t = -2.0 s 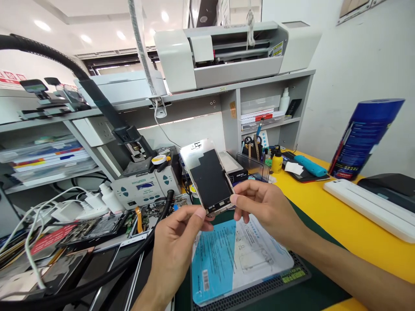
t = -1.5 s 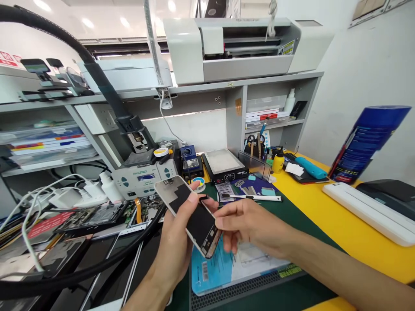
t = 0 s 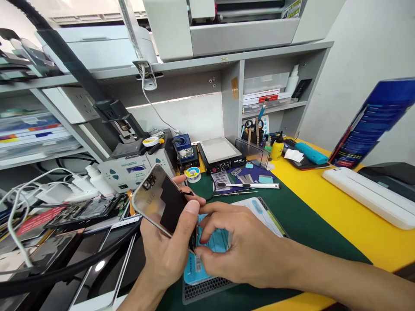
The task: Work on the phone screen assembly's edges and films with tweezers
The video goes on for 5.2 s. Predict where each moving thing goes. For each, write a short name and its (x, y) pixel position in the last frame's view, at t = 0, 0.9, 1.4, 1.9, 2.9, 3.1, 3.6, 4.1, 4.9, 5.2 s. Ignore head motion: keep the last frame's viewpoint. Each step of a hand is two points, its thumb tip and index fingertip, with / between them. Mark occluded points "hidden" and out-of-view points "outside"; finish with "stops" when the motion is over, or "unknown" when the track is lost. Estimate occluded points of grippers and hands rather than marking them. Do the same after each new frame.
phone screen assembly: (169, 208) (170, 206) (167, 206) (166, 206) (166, 207) (167, 207) (167, 207) (170, 204) (174, 201) (174, 202)
right hand: (202, 251)/(203, 250) (204, 245)/(199, 255) (198, 249)/(198, 247) (199, 249)/(199, 244) (202, 250)/(208, 245) (204, 252)/(213, 248) (204, 245)/(204, 250) (203, 242)/(204, 253) (202, 239)/(203, 252) (203, 238)/(200, 254)

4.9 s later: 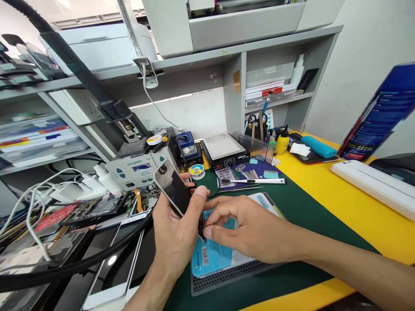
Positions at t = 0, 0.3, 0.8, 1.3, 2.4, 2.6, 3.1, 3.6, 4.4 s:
phone screen assembly: (180, 197) (179, 197) (175, 197) (171, 198) (175, 197) (175, 197) (176, 195) (174, 196) (214, 166)
left hand: (203, 184)/(191, 176) (204, 184)/(192, 176) (200, 184)/(187, 174) (196, 187)/(189, 174) (197, 182)/(187, 175) (197, 182)/(187, 175) (197, 181)/(188, 176) (196, 181)/(187, 175) (184, 185)/(204, 174)
right hand: (208, 233)/(210, 246) (209, 233)/(206, 247) (211, 238)/(203, 241) (205, 248)/(204, 235) (207, 236)/(204, 245) (209, 234)/(203, 244) (210, 235)/(204, 244) (209, 234)/(203, 244) (212, 201)/(209, 202)

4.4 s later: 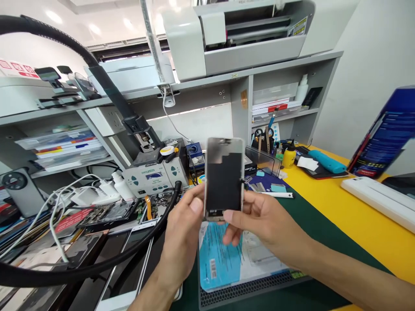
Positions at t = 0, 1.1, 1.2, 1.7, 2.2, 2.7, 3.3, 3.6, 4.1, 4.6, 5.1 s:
phone screen assembly: (224, 180) (246, 175) (245, 176) (243, 178) (245, 177) (242, 179) (239, 179) (230, 178) (223, 177) stops
left hand: (199, 196)/(215, 187) (219, 207)/(215, 208) (218, 207)/(216, 209) (213, 210)/(213, 212) (213, 211)/(213, 212) (214, 210)/(213, 210) (216, 208)/(214, 210) (222, 206)/(221, 206) (216, 204)/(219, 207) (215, 201)/(216, 207) (215, 204)/(216, 209)
right hand: (223, 212)/(219, 213) (234, 210)/(228, 207) (234, 209)/(229, 208) (233, 213)/(230, 220) (232, 209)/(226, 208) (233, 214)/(231, 226) (233, 212)/(229, 215) (233, 207)/(232, 208) (239, 195)/(243, 212) (239, 195)/(247, 212) (243, 201)/(244, 218)

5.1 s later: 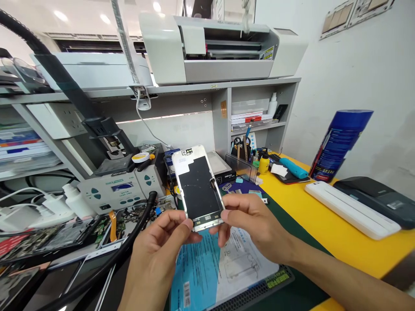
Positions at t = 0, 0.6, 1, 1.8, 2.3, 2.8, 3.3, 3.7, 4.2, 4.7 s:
phone screen assembly: (198, 187) (192, 185) (194, 207) (196, 207) (187, 207) (175, 209) (126, 196) (149, 194) (183, 207) (177, 208)
left hand: (189, 218)/(191, 224) (194, 219)/(199, 221) (195, 220)/(195, 248) (190, 215)/(186, 257) (199, 218)/(200, 249) (192, 221)/(198, 237) (152, 202)/(152, 197) (167, 206)/(167, 186) (193, 205)/(194, 198) (175, 199)/(184, 194)
right hand: (219, 213)/(220, 232) (216, 222)/(204, 218) (218, 232)/(208, 228) (215, 212)/(216, 239) (207, 218)/(215, 237) (202, 223)/(210, 239) (234, 169)/(231, 174) (262, 150)/(259, 150) (273, 149)/(270, 149) (246, 138)/(247, 137)

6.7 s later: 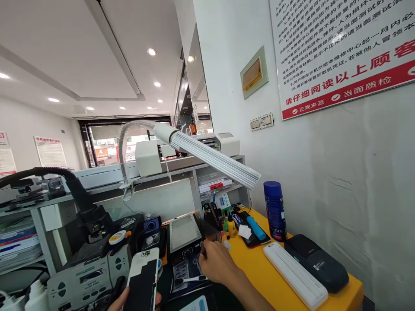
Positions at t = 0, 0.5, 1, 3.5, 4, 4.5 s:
phone screen assembly: hidden (141, 298) (134, 305) hidden hidden outside
right hand: (201, 257)/(204, 253) (200, 261)/(203, 257) (191, 251)/(195, 256) unknown

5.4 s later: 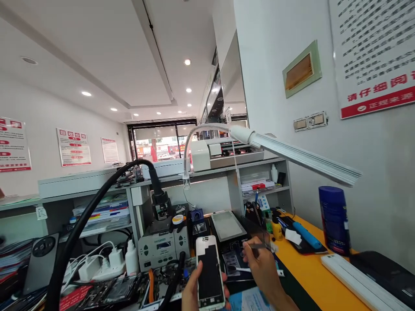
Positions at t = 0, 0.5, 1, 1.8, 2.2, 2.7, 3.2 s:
phone screen assembly: (209, 272) (208, 266) (206, 259) (204, 271) (203, 274) stops
metal tweezers: (257, 246) (251, 241) (245, 234) (238, 294) (237, 308) outside outside

